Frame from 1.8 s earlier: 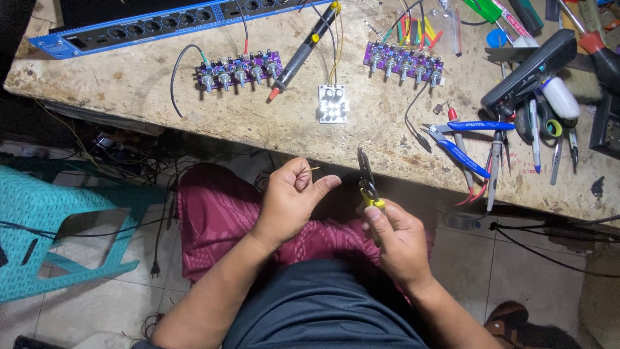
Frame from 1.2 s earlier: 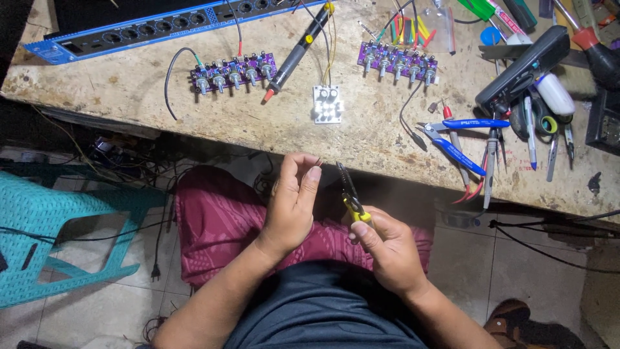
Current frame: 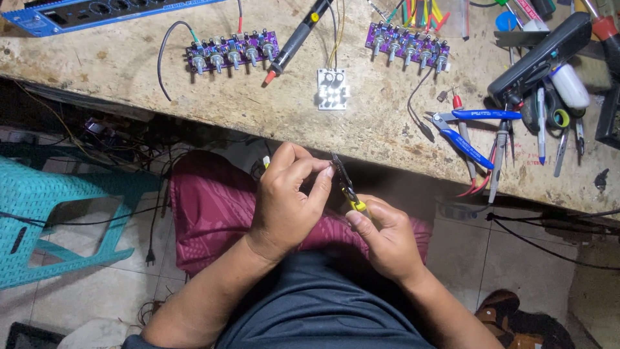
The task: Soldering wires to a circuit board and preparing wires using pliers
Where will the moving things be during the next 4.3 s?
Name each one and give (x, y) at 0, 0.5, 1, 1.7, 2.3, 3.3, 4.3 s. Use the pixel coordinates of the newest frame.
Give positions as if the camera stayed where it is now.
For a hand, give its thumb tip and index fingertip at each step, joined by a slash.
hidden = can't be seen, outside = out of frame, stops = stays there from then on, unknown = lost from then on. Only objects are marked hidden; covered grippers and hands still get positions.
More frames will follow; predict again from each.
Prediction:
yellow-handled wire stripper: (353, 197) (354, 197) (345, 202) (537, 148) (555, 146) stops
short yellow and brown wire lead with white connector: (329, 167) (321, 174) (314, 182) (313, 155) (332, 171) (338, 171) (371, 101)
left hand: (330, 167)/(329, 165) (331, 169)/(329, 170) (345, 197)/(299, 193) (313, 172)/(317, 170) (336, 180)/(337, 167) (351, 121)/(357, 108) (392, 129)/(394, 126)
right hand: (350, 213)/(353, 228) (349, 211)/(359, 227) (347, 218)/(355, 237) (505, 158)/(519, 180) (496, 151)/(504, 152) (351, 183)/(345, 173) (410, 136)/(408, 129)

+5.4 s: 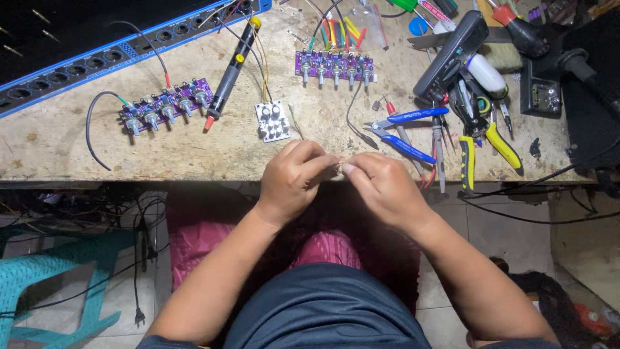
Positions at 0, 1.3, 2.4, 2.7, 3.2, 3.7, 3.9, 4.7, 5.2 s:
short yellow and brown wire lead with white connector: (300, 138) (298, 135) (301, 131) (302, 131) (305, 130) (303, 128) (315, 119) (309, 118) (309, 118)
grey and black soldering iron: (582, 71) (582, 71) (582, 71) (582, 71) (582, 71) (582, 71) (582, 71) outside (595, 129)
left hand: (336, 166)/(335, 164) (344, 162)/(338, 163) (343, 163)/(340, 162) (344, 164)/(341, 163) (346, 165)/(342, 163) (344, 162)/(342, 160) (344, 160)/(341, 153) (287, 198)/(280, 191) (248, 186)/(249, 177)
right hand: (347, 168)/(345, 171) (351, 169)/(352, 166) (359, 173)/(356, 164) (354, 170)/(353, 166) (353, 166)/(352, 172) (355, 171)/(353, 164) (359, 174)/(363, 169) outside (613, 139)/(609, 129)

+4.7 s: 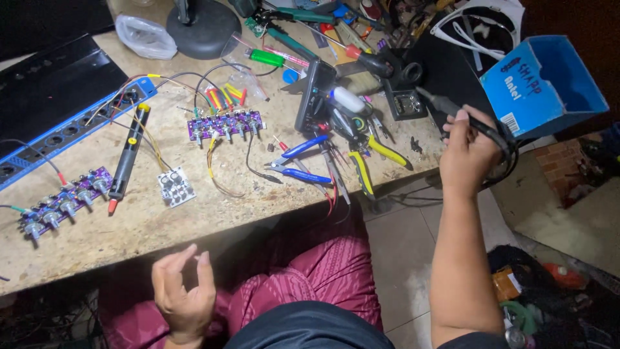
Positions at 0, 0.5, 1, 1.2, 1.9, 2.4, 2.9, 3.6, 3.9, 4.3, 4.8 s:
grey and black soldering iron: (449, 107) (432, 124) (357, 163) (308, 186) (295, 196) (292, 198) stops
thin piece of solder wire: hidden hidden hidden (104, 289) (219, 203) (223, 206) stops
left hand: (202, 254)/(192, 249) (187, 252)/(185, 242) (68, 318)/(80, 301) (16, 335)/(29, 312) (214, 216)/(216, 207) (218, 210)/(218, 208) stops
right hand: (462, 115)/(462, 107) (453, 126)/(450, 119) (391, 172)/(395, 160) (342, 185)/(332, 178) (324, 193)/(317, 192) (321, 198)/(316, 194) stops

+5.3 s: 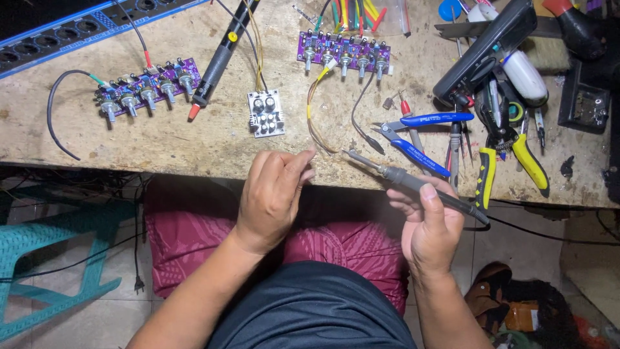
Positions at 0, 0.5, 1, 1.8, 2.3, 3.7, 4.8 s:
left hand: (312, 169)/(312, 152) (315, 166)/(308, 164) (323, 162)/(317, 161) stops

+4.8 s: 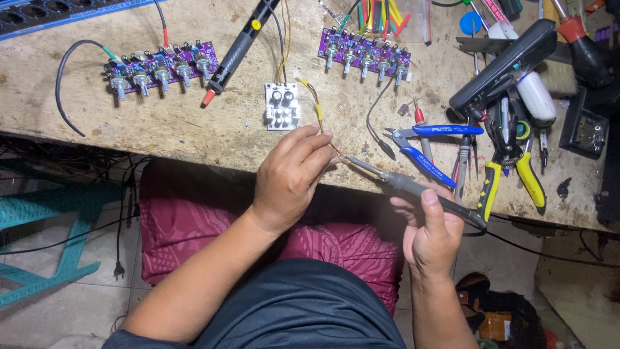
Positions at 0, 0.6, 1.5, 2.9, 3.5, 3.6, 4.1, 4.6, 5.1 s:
left hand: (339, 160)/(333, 155) (338, 156)/(333, 152) (320, 163)/(319, 158) (326, 163)/(324, 157) stops

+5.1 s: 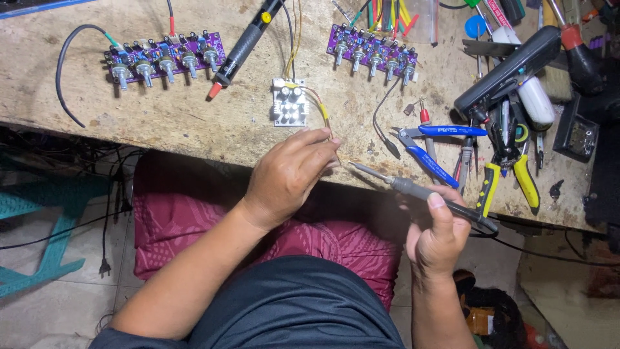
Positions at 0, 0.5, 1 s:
grey and black soldering iron: (414, 189) (580, 226) outside
left hand: (335, 162)/(335, 154) (326, 161)/(328, 156) (342, 256)/(358, 237)
right hand: (436, 197)/(430, 188) (602, 253)/(599, 239) outside

